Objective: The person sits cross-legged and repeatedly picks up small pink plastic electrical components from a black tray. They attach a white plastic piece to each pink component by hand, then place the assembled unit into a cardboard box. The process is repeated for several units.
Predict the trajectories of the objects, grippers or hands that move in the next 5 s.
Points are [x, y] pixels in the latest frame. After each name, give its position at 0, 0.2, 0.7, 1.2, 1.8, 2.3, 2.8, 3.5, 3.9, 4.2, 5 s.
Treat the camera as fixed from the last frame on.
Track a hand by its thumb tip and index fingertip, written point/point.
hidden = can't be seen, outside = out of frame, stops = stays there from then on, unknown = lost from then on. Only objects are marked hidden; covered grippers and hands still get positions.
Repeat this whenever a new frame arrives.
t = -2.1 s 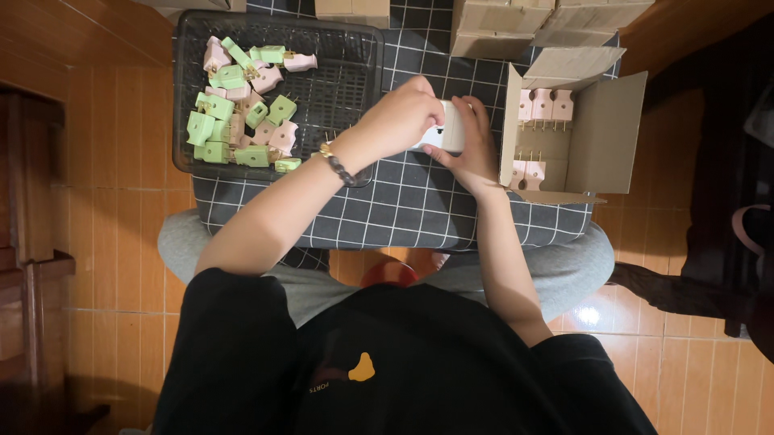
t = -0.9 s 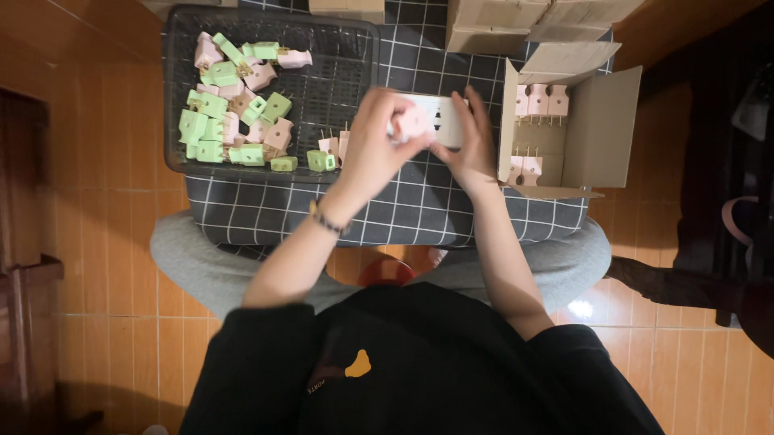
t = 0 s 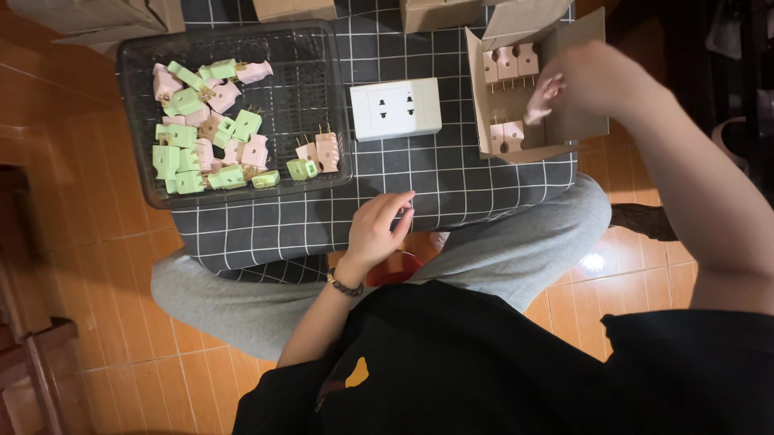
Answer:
pink two-pin plug: [538, 105] [535, 119] [524, 137] stops
pink two-pin plug: [255, 152] [255, 152] [255, 152] [255, 152] [264, 130] [381, 120] [390, 98] [389, 107] [389, 106] [392, 108] [379, 106]
left hand: [409, 208]/[413, 195] [410, 209]/[415, 198] [404, 213]/[407, 201] [311, 173]/[305, 170] [271, 147]/[258, 134] [365, 150]/[341, 99] [349, 106]/[326, 57] [353, 103]/[327, 62] [359, 116]/[331, 60] [365, 132]/[335, 68] [348, 151]/[312, 69]
right hand: [542, 105]/[541, 100] [528, 134]/[534, 133] [514, 94]/[508, 92] [402, 206]/[414, 216] [400, 211]/[410, 213] [378, 137]/[374, 92] [389, 112]/[399, 60] [394, 130]/[404, 82] [400, 127]/[410, 71] [402, 125]/[415, 70] [382, 130]/[389, 71]

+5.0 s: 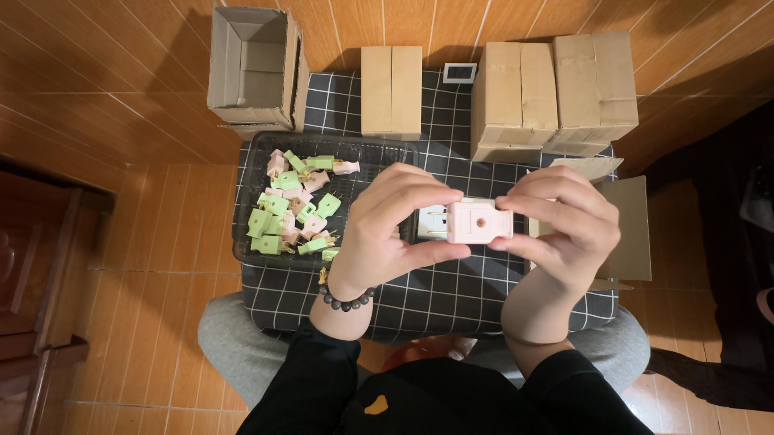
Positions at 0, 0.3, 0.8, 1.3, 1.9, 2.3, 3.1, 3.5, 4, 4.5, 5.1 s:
left hand: [469, 255]/[457, 197] [472, 229]/[470, 192] [474, 243]/[472, 199] [481, 241]/[484, 198] [476, 231]/[490, 203] [477, 232]/[482, 204] [479, 238]/[486, 194] [482, 252]/[482, 197] [470, 227]/[479, 198] [455, 234]/[453, 199] [461, 255]/[454, 209]
right hand: [490, 244]/[502, 204] [492, 246]/[514, 216] [487, 229]/[498, 192] [477, 231]/[487, 202] [473, 182]/[480, 185] [464, 199]/[472, 188] [460, 241]/[482, 208] [465, 251]/[499, 207] [485, 263]/[513, 212] [487, 249]/[509, 200] [497, 263]/[506, 214]

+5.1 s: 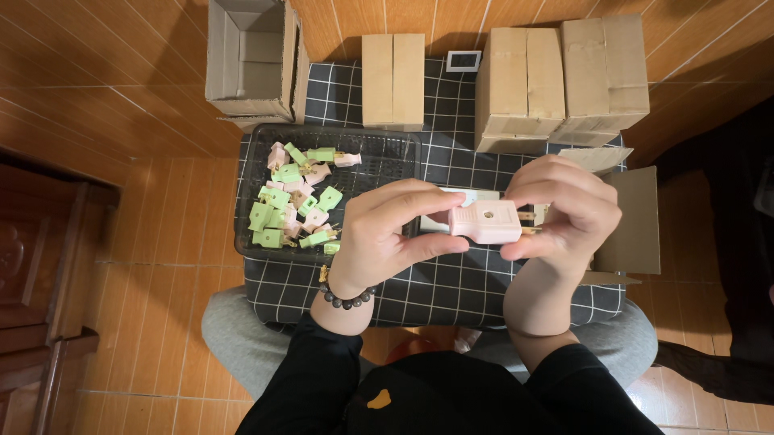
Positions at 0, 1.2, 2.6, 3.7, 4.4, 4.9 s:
pink two-pin plug: [486, 221] [490, 213] [497, 216] [486, 214] [492, 206] [487, 212]
left hand: [465, 248]/[458, 200] [461, 240]/[456, 199] [457, 229]/[462, 196] [468, 238]/[461, 207] [459, 222]/[461, 204] [453, 216]/[454, 211]
right hand: [502, 256]/[512, 205] [500, 226]/[508, 178] [503, 245]/[530, 189] [491, 236]/[498, 180] [495, 218]/[518, 188] [507, 223]/[508, 197]

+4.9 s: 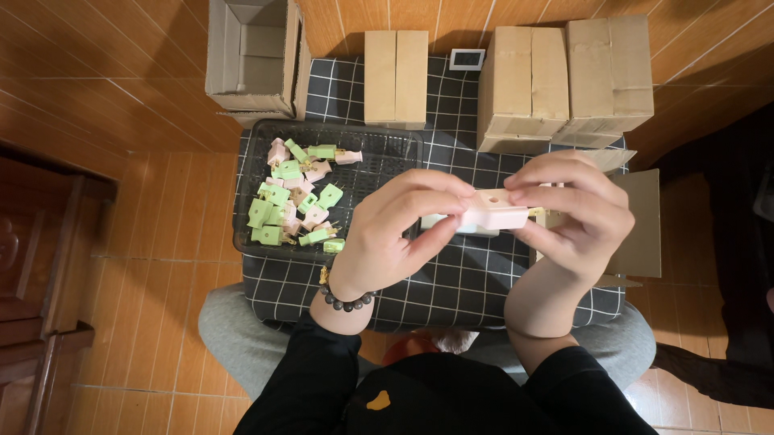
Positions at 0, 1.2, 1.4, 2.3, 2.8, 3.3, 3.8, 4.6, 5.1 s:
pink two-pin plug: [493, 210] [493, 204] [489, 197] [480, 172] [473, 173] [473, 182] [488, 199] [487, 208] [487, 213]
left hand: [459, 214]/[461, 209] [465, 220]/[461, 185] [462, 210]/[466, 178] [470, 180]/[474, 142] [461, 185]/[458, 139] [461, 192]/[462, 156] [474, 216]/[467, 173] [475, 213]/[471, 178] [475, 220]/[469, 185]
right hand: [513, 221]/[514, 196] [497, 234]/[520, 180] [488, 219]/[510, 175] [466, 186]/[465, 144] [456, 191]/[462, 147] [492, 202]/[499, 166] [513, 215]/[520, 184] [511, 230]/[520, 199] [509, 237]/[523, 201]

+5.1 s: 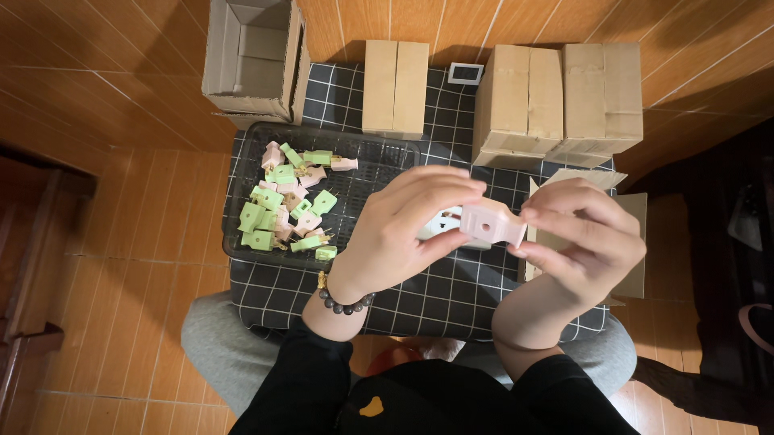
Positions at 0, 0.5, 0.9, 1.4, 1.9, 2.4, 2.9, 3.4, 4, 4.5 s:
pink two-pin plug: [491, 225] [494, 229] [495, 227] [487, 214] [495, 219] [437, 196] [443, 219] [452, 216] [462, 211] [474, 217]
left hand: [479, 231]/[476, 196] [477, 249]/[476, 198] [478, 252]/[473, 201] [489, 241]/[484, 194] [480, 236]/[480, 191] [450, 212]/[439, 170] [442, 230]/[434, 216] [455, 216]/[450, 215] [449, 214]/[464, 205] [479, 213]/[484, 211]
right hand: [512, 249]/[527, 214] [511, 255]/[529, 219] [512, 239]/[523, 210] [498, 212]/[503, 185] [508, 221]/[517, 197] [456, 243]/[464, 215] [437, 275]/[456, 239] [437, 278]/[456, 241] [438, 284]/[449, 247] [445, 280]/[451, 252]

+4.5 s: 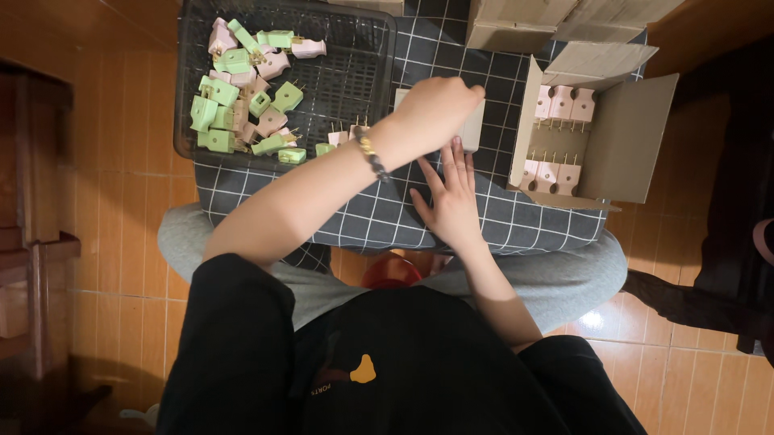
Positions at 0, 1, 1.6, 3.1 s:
pink two-pin plug: [436, 109] [461, 124] [566, 144] [519, 185]
left hand: [455, 110]/[461, 107] [463, 141]/[465, 105] [398, 227]/[401, 198] [356, 162]/[363, 142]
right hand: [414, 189]/[419, 157] [436, 188]/[442, 163] [576, 142]/[576, 135] [386, 232]/[388, 226]

